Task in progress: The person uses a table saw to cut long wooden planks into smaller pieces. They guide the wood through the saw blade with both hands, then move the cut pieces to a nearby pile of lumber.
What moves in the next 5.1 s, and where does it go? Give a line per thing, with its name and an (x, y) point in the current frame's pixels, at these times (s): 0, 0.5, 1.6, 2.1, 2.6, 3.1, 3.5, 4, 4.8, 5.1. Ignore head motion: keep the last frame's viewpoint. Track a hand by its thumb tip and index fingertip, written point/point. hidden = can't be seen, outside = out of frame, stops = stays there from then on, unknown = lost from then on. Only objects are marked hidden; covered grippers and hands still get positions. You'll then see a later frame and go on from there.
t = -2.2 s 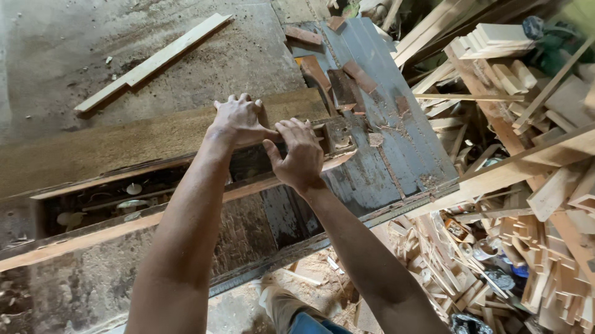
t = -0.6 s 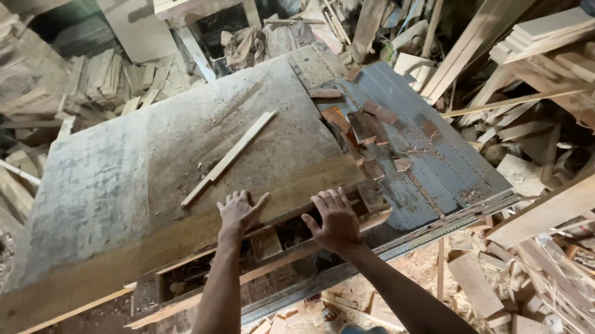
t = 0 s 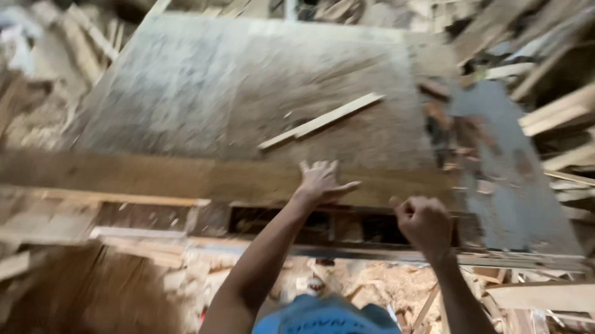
long golden-brown wooden plank: (223, 180) (252, 187) (176, 200) outside outside outside outside outside outside outside
sliding saw sled with wooden box fence: (335, 226) (310, 225) (310, 225) (310, 225) hidden hidden hidden hidden hidden hidden
left hand: (360, 191)/(337, 170) (221, 152)/(210, 164) (110, 205)/(90, 215) outside outside outside outside outside outside outside
right hand: (390, 209)/(404, 216) (306, 186)/(323, 176) unknown

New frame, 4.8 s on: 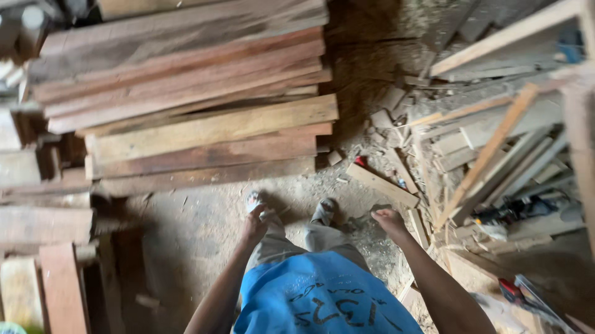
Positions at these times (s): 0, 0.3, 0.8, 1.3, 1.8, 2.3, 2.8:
left hand: (280, 211)/(275, 204) (379, 207)/(378, 175) (364, 94)/(396, 98) (346, 22)/(354, 30) outside outside outside
right hand: (368, 213)/(373, 214) (382, 175)/(370, 179) (392, 118)/(398, 87) (391, 13)/(395, 16) outside outside outside

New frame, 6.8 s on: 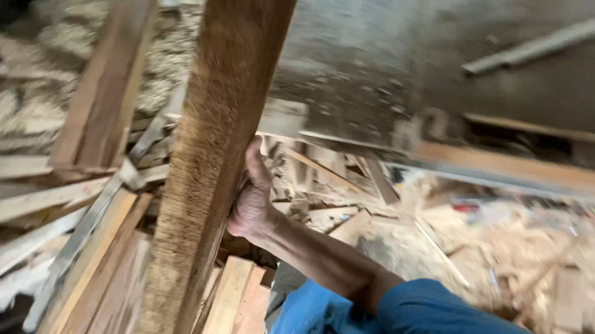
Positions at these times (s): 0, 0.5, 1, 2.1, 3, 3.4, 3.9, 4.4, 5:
long dark brown plank with a pale patch: (216, 148) (427, 150) (544, 144) outside (497, 141) (465, 140) (464, 148) (451, 154) (478, 169)
right hand: (253, 144)/(209, 138) (497, 162)/(435, 122) outside/(560, 124) (586, 143)/(582, 146) (543, 129)/(550, 140) (525, 132)/(532, 118) (511, 154)/(525, 139) (513, 160)/(526, 147) (526, 190)/(549, 182)

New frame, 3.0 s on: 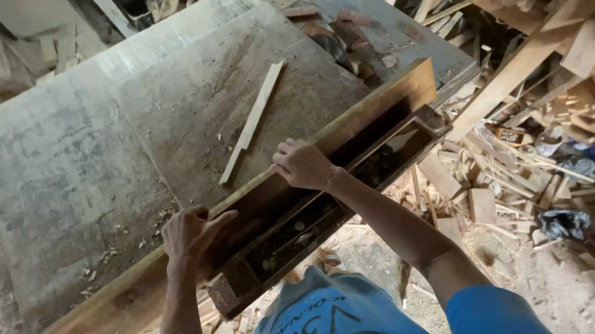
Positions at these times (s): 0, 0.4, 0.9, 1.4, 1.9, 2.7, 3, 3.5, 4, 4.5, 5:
long dark brown plank with a pale patch: (256, 206) (247, 207) (257, 207) (255, 216) (275, 220) (300, 194) (312, 180) (285, 168) (263, 178) (248, 189) (236, 199)
sliding saw sled with wooden box fence: (335, 209) (335, 209) (335, 209) (335, 209) (335, 209) (358, 212) (366, 201) (328, 186) (332, 188) (317, 196) (315, 198)
left hand: (235, 216)/(207, 234) (198, 213)/(187, 226) (193, 219)/(188, 238) (191, 218)/(195, 232) (204, 217)/(202, 217) (313, 236)/(276, 186) (314, 230)/(281, 184) (291, 214)/(264, 167) (288, 213)/(260, 171) (293, 212)/(261, 171) (294, 210)/(256, 176)
right hand: (273, 172)/(286, 172) (277, 167)/(274, 149) (285, 185)/(287, 163) (294, 183)/(295, 162) (311, 209)/(321, 185) (346, 233)/(335, 193) (356, 215)/(347, 193) (315, 193)/(319, 170) (400, 121)/(406, 110) (391, 133)/(395, 112) (392, 132)/(388, 117)

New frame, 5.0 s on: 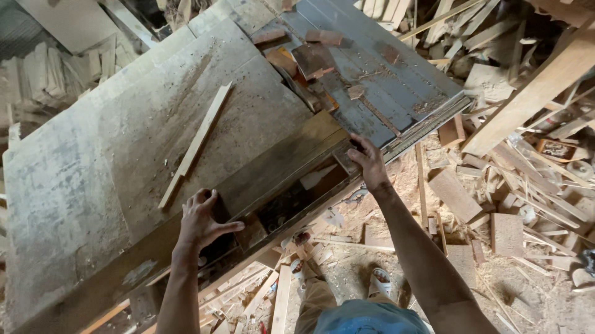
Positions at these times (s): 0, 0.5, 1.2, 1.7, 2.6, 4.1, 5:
long dark brown plank with a pale patch: (191, 223) (190, 226) (196, 226) (205, 221) (188, 225) (181, 197) (172, 190)
sliding saw sled with wooden box fence: (249, 230) (249, 235) (253, 234) (253, 234) (253, 234) (235, 207) (227, 194)
left hand: (246, 235)/(218, 198) (247, 236)/(219, 199) (130, 228)/(127, 259) (134, 227)/(134, 256) (259, 227)/(228, 179) (252, 188)/(229, 156) (247, 175)/(226, 145)
right hand: (348, 156)/(350, 138) (356, 152)/(350, 141) (346, 144)/(354, 146) (348, 143)/(356, 146) (297, 215)/(294, 195) (249, 185)/(255, 164) (245, 172)/(249, 153)

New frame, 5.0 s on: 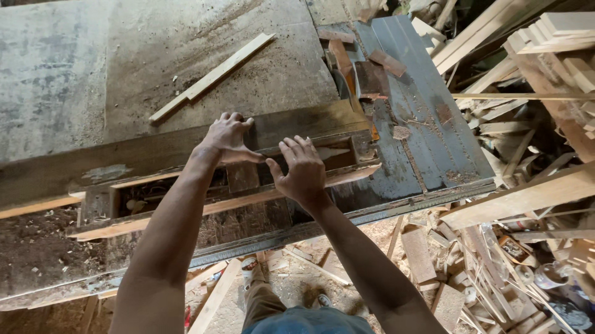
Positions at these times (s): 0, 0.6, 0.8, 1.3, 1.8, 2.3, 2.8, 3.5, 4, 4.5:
long dark brown plank with a pale patch: (181, 150) (183, 141) (182, 138) (179, 136) (178, 131) (176, 120) (169, 119) (167, 187) (113, 199) (136, 195)
sliding saw sled with wooden box fence: (234, 178) (233, 171) (231, 168) (231, 162) (230, 159) (229, 147) (228, 146) (242, 211) (253, 214) (245, 215)
left hand: (265, 168)/(254, 126) (264, 159)/(254, 119) (265, 157)/(254, 117) (264, 153)/(254, 114) (264, 148)/(253, 110) (263, 137)/(252, 100) (266, 135)/(251, 98) (276, 199)/(260, 154) (275, 197)/(258, 147) outside
right hand: (269, 166)/(281, 149) (269, 158)/(280, 142) (269, 157)/(280, 140) (269, 151)/(280, 134) (270, 147)/(279, 130) (269, 136)/(278, 119) (266, 132)/(280, 114) (277, 199)/(293, 182) (288, 190)/(302, 185) (165, 185)/(186, 158)

